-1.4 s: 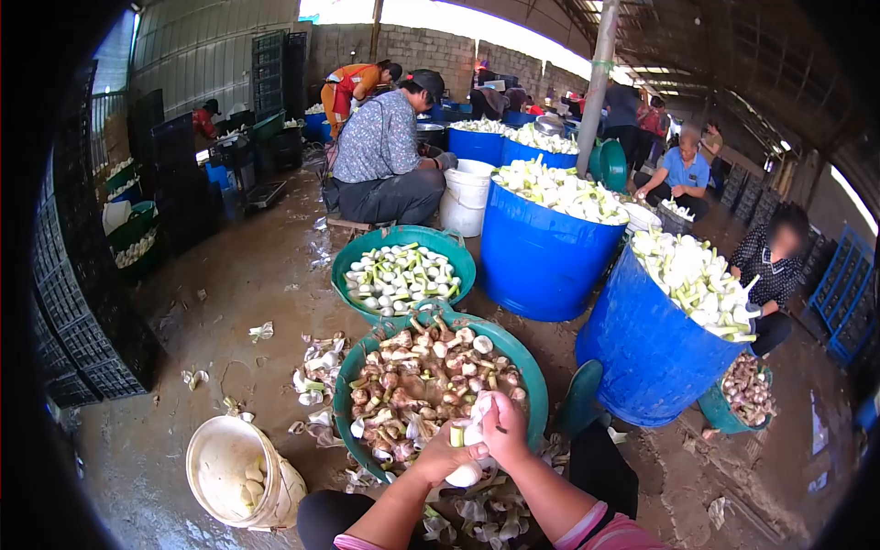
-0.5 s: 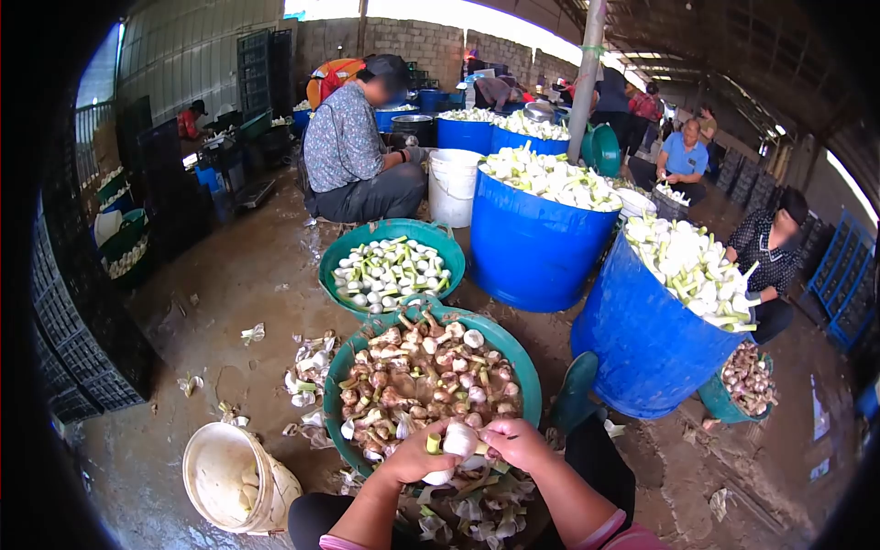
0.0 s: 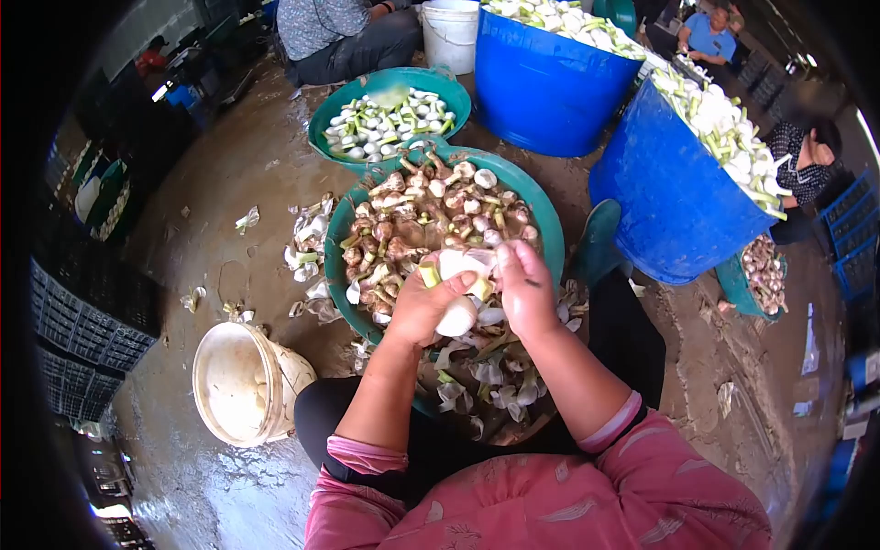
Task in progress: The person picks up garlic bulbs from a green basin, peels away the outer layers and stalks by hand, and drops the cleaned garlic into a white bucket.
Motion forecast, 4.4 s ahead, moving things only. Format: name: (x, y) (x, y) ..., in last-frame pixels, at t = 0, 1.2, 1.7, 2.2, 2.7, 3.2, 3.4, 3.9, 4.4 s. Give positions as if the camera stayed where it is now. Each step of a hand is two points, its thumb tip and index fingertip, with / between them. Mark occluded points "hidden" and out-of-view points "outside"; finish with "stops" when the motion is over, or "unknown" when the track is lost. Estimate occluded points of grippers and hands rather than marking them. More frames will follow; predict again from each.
peeled white garlic bulb with green stalk: (455, 316) (451, 301) (446, 300) (450, 336) (454, 344) (451, 343) (455, 344) (442, 340) (445, 331)
large white garlic bulb: (463, 267) (444, 246) (473, 255) (472, 285) (479, 290) (482, 291) (491, 293) (472, 275) (460, 266)
left hand: (473, 276)/(468, 257) (433, 250)/(451, 245) (447, 263)/(450, 258) (472, 286)/(478, 267) (487, 303)/(478, 275) (483, 302)/(480, 277) (482, 312)/(487, 275) (431, 276)/(480, 292) (429, 268)/(467, 271)
right hand: (499, 251)/(492, 255) (473, 249)/(480, 278) (510, 251)/(506, 285) (489, 298)/(476, 264) (515, 289)/(499, 269) (507, 280)/(499, 269) (528, 246)/(527, 245) (505, 244)/(490, 248) (510, 242)/(497, 255)

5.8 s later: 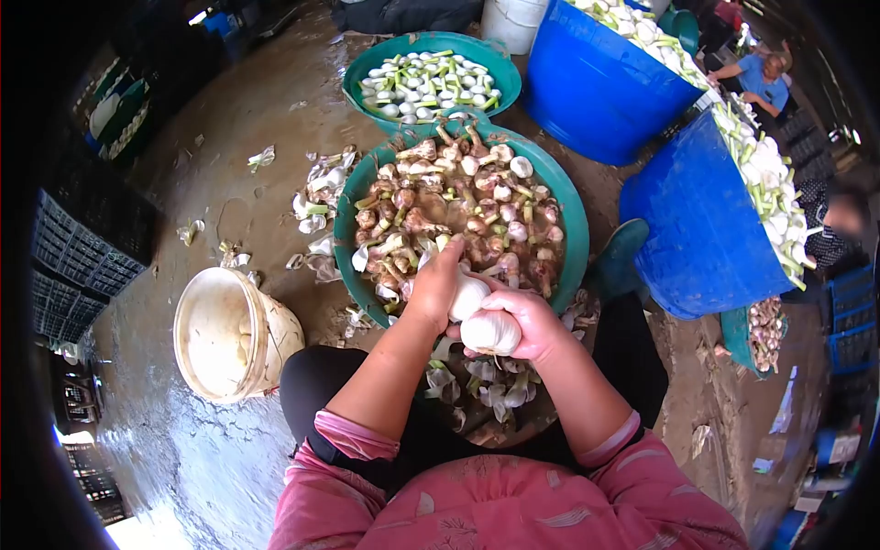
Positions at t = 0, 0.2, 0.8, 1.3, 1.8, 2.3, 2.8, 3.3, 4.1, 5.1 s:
peeled white garlic bulb with green stalk: (466, 296) (456, 275) hidden hidden hidden hidden hidden hidden hidden hidden
large white garlic bulb: (491, 333) (478, 312) (466, 191) (468, 86) hidden hidden hidden hidden hidden hidden
small garlic bulb: hidden hidden hidden hidden hidden (480, 214) (482, 253) (465, 256) (477, 273) (371, 213)
left hand: (463, 243)/(471, 242) (415, 231)/(411, 229) (439, 227)/(442, 221) (448, 231)/(453, 228) (460, 237)/(467, 234) (469, 211)/(490, 227) (492, 258)/(478, 239) (450, 239)/(470, 244) (495, 269)/(483, 261) (403, 262)/(409, 252)
right hand: (487, 297)/(458, 278) (483, 274)/(454, 272) (475, 171)/(461, 173) (484, 105)/(476, 113) (490, 225)/(492, 222) (509, 233)/(503, 231) (519, 268)/(516, 253) (524, 271)/(535, 271) (511, 277)/(515, 276) (366, 176)/(358, 192)

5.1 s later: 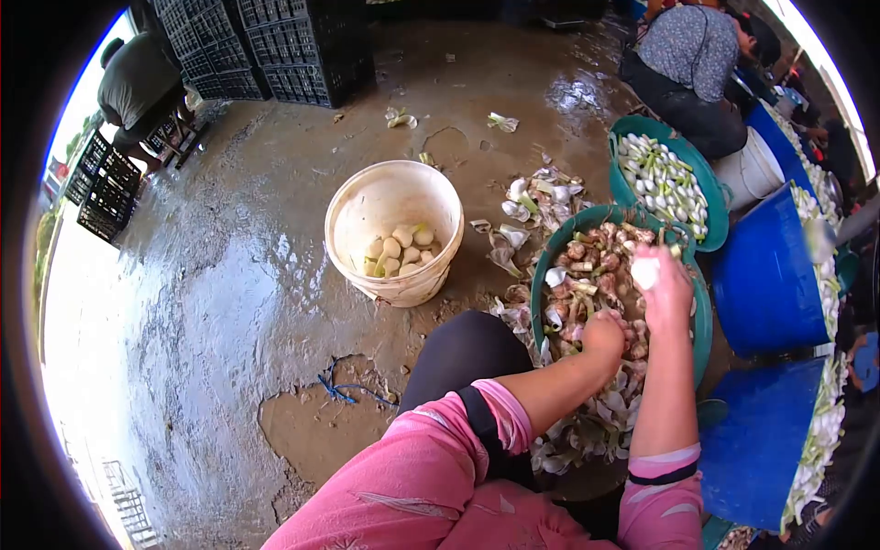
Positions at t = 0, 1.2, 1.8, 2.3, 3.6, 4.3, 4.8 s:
garlic bulb with pale stalk: hidden hidden hidden hidden (672, 381) (671, 383) (663, 397)
left hand: (610, 314)/(621, 311) (622, 281)/(626, 285) (633, 290)/(635, 290) (637, 297)/(642, 299) (677, 374)/(678, 355) (676, 406)/(684, 380) (663, 419)/(682, 390)
right hand: (662, 248)/(649, 252) (623, 369)/(626, 360) (617, 423)/(621, 413) (599, 394)/(599, 394) (674, 402)/(675, 401) (667, 412)/(666, 411) (671, 402)/(658, 400)

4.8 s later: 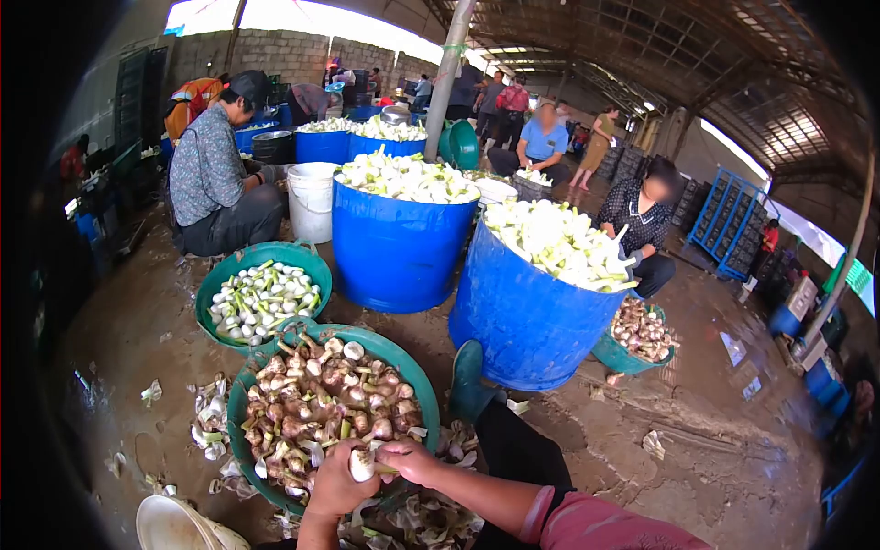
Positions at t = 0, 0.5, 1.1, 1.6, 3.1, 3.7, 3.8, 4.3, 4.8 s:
garlic bulb with pale stalk: (362, 463) (362, 456) (308, 457) (333, 450) (345, 478) (339, 473) (341, 475) (343, 485) (352, 494)
garlic bulb with long green stalk: hidden hidden hidden (367, 421) (336, 447) (339, 437) (340, 438) (338, 450) (353, 462)
left hand: (376, 476)/(358, 448) (371, 461)/(359, 444) (289, 443)/(296, 437) (320, 433)/(321, 428) (334, 448)/(320, 439) (326, 437)/(329, 429) (320, 436)/(331, 429) (350, 460)/(342, 439) (366, 475)/(345, 450)
right hand: (375, 453)/(372, 462) (379, 434)/(373, 438) (392, 458)/(396, 451) (367, 425)/(367, 425) (355, 448)/(358, 443) (383, 433)/(383, 426) (389, 431)/(388, 424) (374, 457)/(372, 450) (372, 456)/(379, 468)

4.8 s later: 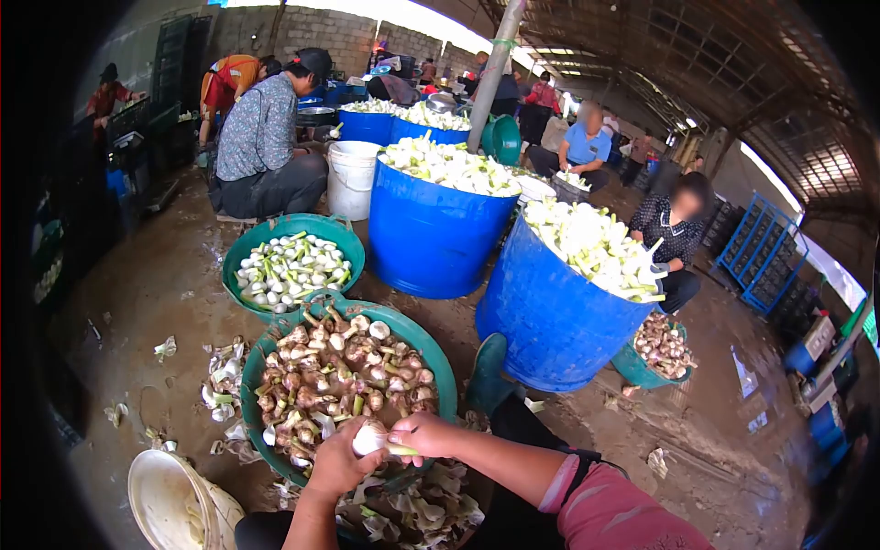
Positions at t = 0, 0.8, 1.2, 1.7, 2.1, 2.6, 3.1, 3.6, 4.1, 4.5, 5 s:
garlic bulb with pale stalk: (365, 470) (378, 486) (378, 490) (371, 473) (341, 446) (355, 444) (303, 315) hidden hidden hidden hidden
garlic bulb with long green stalk: (370, 439) (390, 450) (391, 452) (374, 426) (326, 411) (340, 420) (312, 302) hidden hidden hidden hidden
garlic bulb with short stalk: hidden hidden hidden hidden hidden hidden hidden hidden (354, 360) (356, 406) (342, 419)
left hand: (381, 453)/(363, 426) (400, 459)/(399, 452) (401, 463)/(397, 455) (377, 450)/(381, 420) (304, 402)/(335, 401) (322, 413)/(328, 412) (320, 409)/(322, 403) (335, 399)/(340, 398) (324, 398)/(334, 400) (347, 404)/(348, 392) (343, 425)/(330, 410)
right hand: (390, 435)/(395, 448) (410, 452)/(395, 436) (407, 451)/(403, 442) (396, 413)/(388, 415) (403, 401)/(394, 396) (347, 410)/(337, 405) (322, 298)/(311, 307) (368, 359)/(372, 346) (369, 372)/(373, 359) (376, 402)/(373, 386) (367, 435)/(370, 427)

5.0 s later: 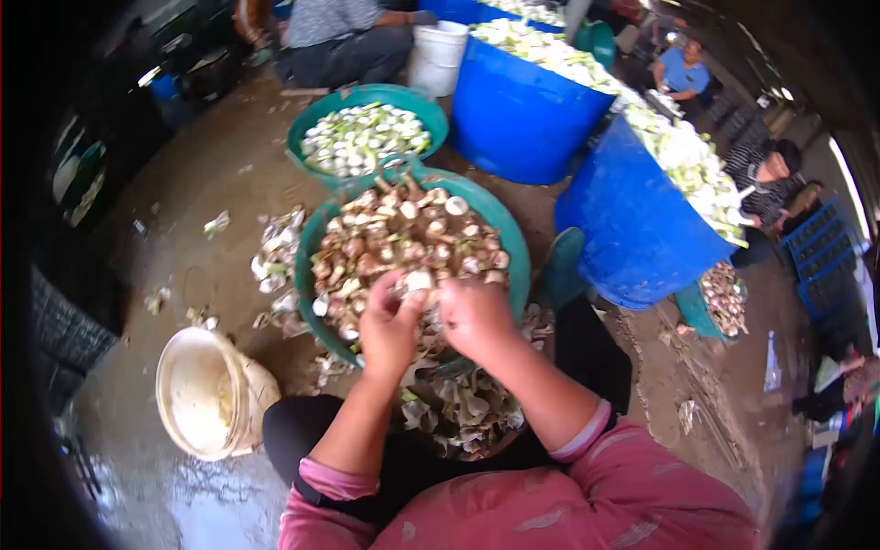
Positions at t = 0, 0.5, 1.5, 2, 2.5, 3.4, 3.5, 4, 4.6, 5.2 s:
garlic bulb with short stalk: (415, 286) (420, 288) (436, 310) (446, 312) (389, 289) (289, 290) hidden hidden hidden hidden
round garlic bulb: hidden hidden hidden hidden hidden hidden hidden hidden (419, 278) (392, 286)
left hand: (415, 293)/(402, 274) (394, 269)/(423, 279) (419, 270)/(448, 290) (467, 319)/(461, 311) (370, 277)/(394, 276) (298, 291)/(278, 272) (314, 283)/(299, 266) (374, 271)/(378, 269) (427, 289)/(416, 259) (384, 281)/(406, 271)
right hand: (443, 308)/(447, 299) (487, 291)/(483, 284) (464, 307)/(466, 317) (468, 319)/(469, 322) (443, 361)/(454, 357) (348, 294)/(354, 279) (398, 291)/(405, 280) (387, 282)/(395, 285) (450, 277)/(445, 267) (458, 296)/(472, 301)

